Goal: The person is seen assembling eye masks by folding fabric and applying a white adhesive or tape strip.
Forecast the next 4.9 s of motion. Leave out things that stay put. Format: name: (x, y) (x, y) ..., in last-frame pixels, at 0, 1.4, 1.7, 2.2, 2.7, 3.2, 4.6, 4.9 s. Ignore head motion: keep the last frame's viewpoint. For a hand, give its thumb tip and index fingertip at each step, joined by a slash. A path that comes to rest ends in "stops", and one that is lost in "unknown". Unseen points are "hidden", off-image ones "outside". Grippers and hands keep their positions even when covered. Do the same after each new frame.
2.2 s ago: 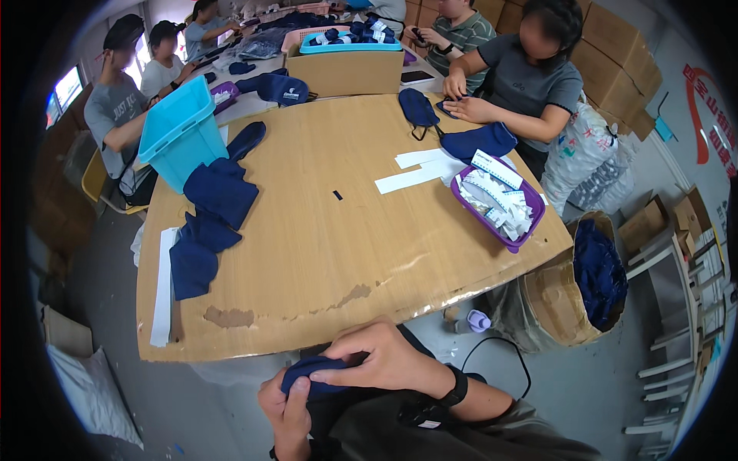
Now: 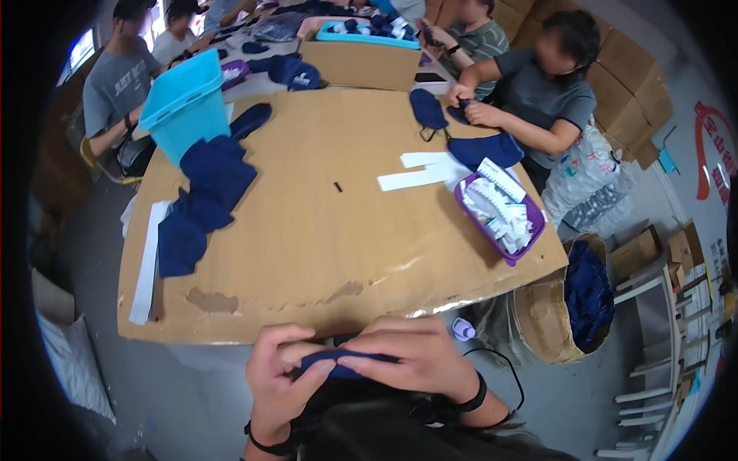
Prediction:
navy blue socks: (341, 363) (315, 257) (313, 260) (314, 257) (296, 323) (312, 358) (312, 272) (315, 266)
left hand: (326, 361)/(308, 340) (306, 288)/(289, 252) (312, 324)/(309, 306) (291, 316)/(282, 283) (285, 340)/(285, 328) (300, 357)/(304, 349) (306, 321)/(275, 273) (298, 314)/(297, 294)
right hand: (349, 365)/(346, 348) (340, 190)/(344, 171) (338, 258)/(340, 234) (325, 236)/(341, 237) (320, 352)/(315, 334) (325, 356)/(324, 341) (321, 199)/(328, 197) (319, 207)/(327, 203)

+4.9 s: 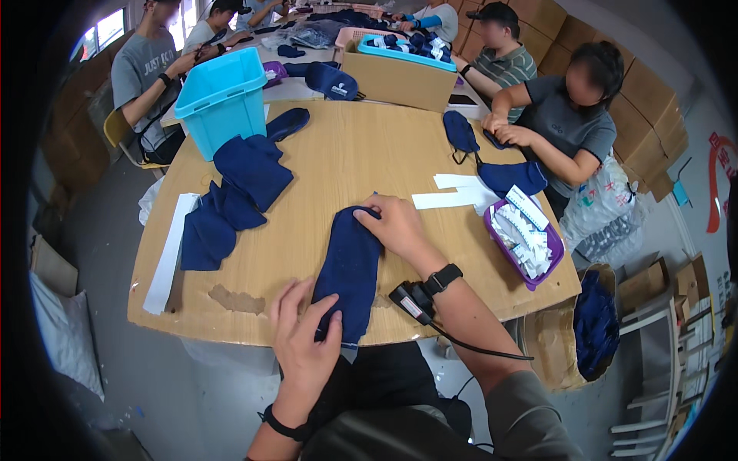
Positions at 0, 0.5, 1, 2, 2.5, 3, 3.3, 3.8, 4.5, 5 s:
navy blue socks: (349, 272) (347, 278) (342, 280) (342, 287) (339, 292) (338, 288) (339, 291) (350, 274) (343, 271) (343, 271)
left hand: (329, 317)/(332, 298) (325, 335)/(336, 330) (333, 345)/(337, 333) (315, 251)/(306, 249) (331, 319)/(327, 310) (338, 362)/(351, 338) (341, 358)/(352, 339) (369, 353)/(378, 320) (372, 359)/(373, 333) (375, 349)/(373, 324)
right hand: (358, 215)/(365, 212) (377, 217)/(386, 211) (350, 348)/(357, 332) (357, 352)/(354, 336) (371, 351)/(361, 333) (371, 353)/(366, 334) (376, 343)/(374, 330) (338, 171)/(339, 176) (290, 129)/(298, 134) (329, 61)/(330, 74)

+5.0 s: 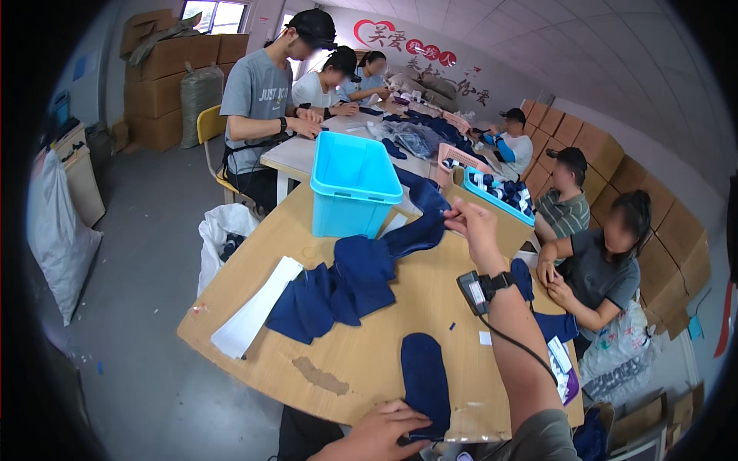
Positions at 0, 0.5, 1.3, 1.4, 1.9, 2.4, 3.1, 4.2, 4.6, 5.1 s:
navy eye mask with black straps: (415, 234) (452, 258) (357, 424) (361, 431) (380, 440) outside outside outside (412, 460) (396, 453)
left hand: (423, 443)/(429, 424) (417, 435)/(421, 418) (349, 414)/(340, 402) (353, 422)/(343, 412) (362, 448)/(311, 412) outside outside outside/(439, 449) (383, 444)/(402, 439) (372, 429)/(389, 429)
right hand: (456, 199)/(451, 209) (511, 188)/(504, 208) (370, 451)/(371, 430) (365, 452)/(366, 423) (367, 446)/(385, 430) (393, 460)/(422, 435) outside outside outside outside

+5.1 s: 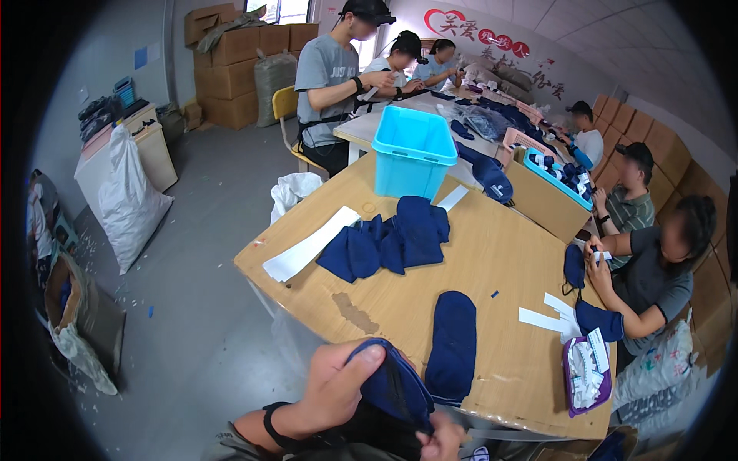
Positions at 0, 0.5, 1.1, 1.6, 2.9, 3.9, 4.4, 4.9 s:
navy eye mask with black straps: (392, 386) (392, 354) (363, 343) (396, 331) (414, 339) (414, 368) (436, 371) hidden
left hand: (372, 345)/(395, 363) (412, 388)/(407, 356) (393, 366)/(379, 330) (410, 344)/(404, 320) (409, 349)/(410, 336) (414, 367)/(413, 340) (406, 382)/(418, 352) (409, 382)/(417, 350)
right hand: (433, 436)/(413, 429) (410, 411)/(400, 416) (423, 402)/(420, 406) (486, 420)/(487, 420) (485, 408)/(487, 407) (500, 199)/(498, 197) (502, 202)/(505, 197) (505, 198)/(518, 204)

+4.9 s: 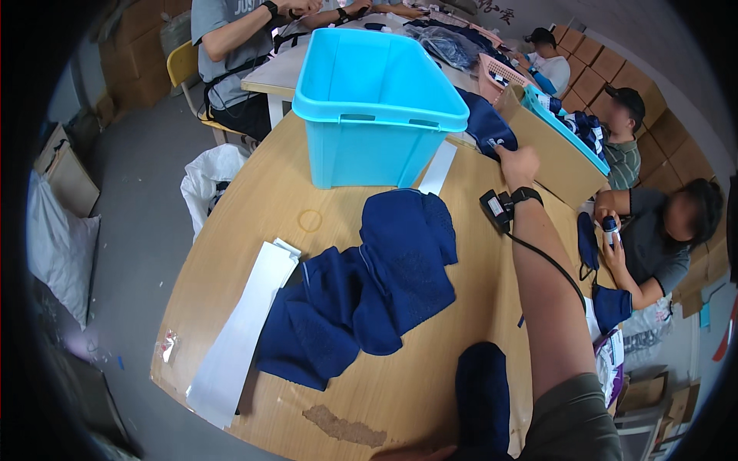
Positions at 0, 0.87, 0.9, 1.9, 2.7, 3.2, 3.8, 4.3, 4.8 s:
navy eye mask with white logo: (491, 129) (496, 117) (500, 114) (508, 229) stops
left hand: outside/(446, 446) outside/(443, 452) outside/(441, 450) outside/(437, 441) outside outside outside outside outside
right hand: (493, 148)/(509, 155) (500, 131)/(508, 144) (503, 128)/(510, 141) outside/(546, 453) outside outside outside outside outside

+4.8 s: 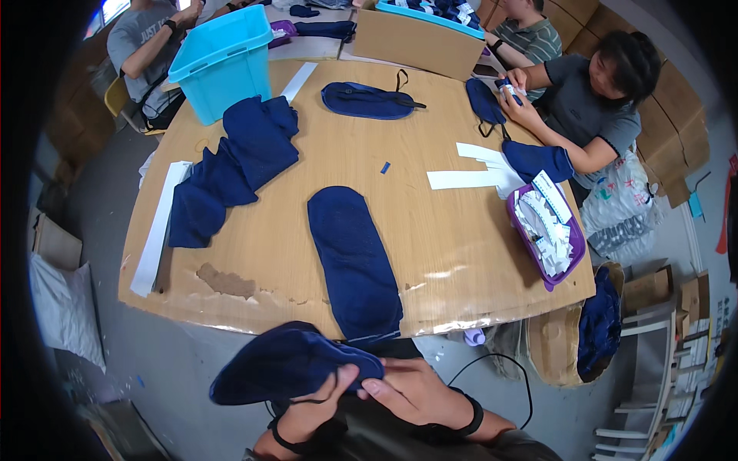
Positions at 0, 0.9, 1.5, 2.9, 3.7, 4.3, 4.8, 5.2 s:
navy eye mask with black straps: (295, 365) (384, 379) (452, 340) (448, 242) stops
left hand: (341, 367)/(345, 355) (388, 379)/(395, 354) (406, 395)/(406, 372) (371, 332)/(373, 316) (365, 323)/(360, 311) (344, 340)/(357, 324) (340, 331)/(340, 317) (354, 307)/(350, 295)
right hand: (367, 387)/(367, 383) (412, 457)/(395, 441) (442, 346)/(442, 337) (390, 343)/(383, 325) (384, 313)/(385, 307) (377, 317)/(374, 305) (368, 335)/(365, 314) (369, 299)/(379, 304)

